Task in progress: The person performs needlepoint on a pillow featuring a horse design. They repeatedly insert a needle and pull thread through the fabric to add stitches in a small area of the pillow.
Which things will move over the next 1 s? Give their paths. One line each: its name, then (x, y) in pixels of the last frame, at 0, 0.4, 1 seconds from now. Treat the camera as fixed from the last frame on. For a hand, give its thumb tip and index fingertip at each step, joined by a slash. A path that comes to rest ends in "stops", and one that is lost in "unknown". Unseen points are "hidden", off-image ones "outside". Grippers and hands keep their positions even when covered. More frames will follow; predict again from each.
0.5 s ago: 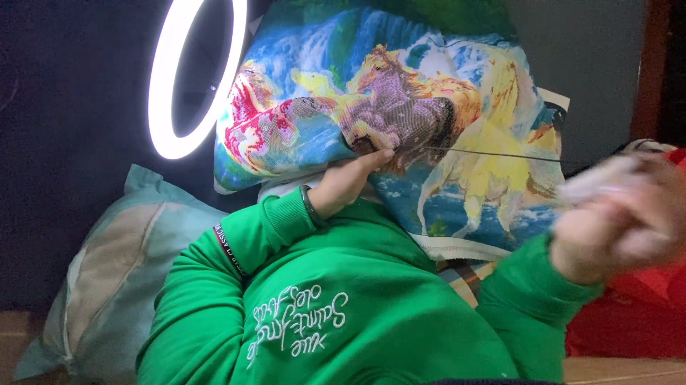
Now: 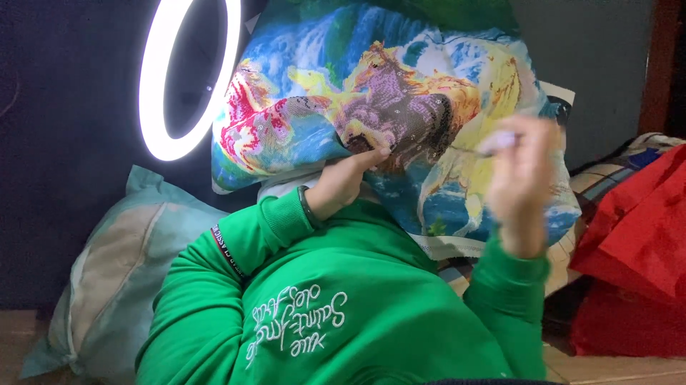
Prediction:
needle with dark thread: (472, 151) (401, 155) (396, 149)
left hand: (380, 150)/(380, 166) (382, 147)/(387, 147) (379, 151)/(386, 148)
right hand: (511, 135)/(506, 129) (410, 162)/(404, 153) (403, 153)/(403, 145)

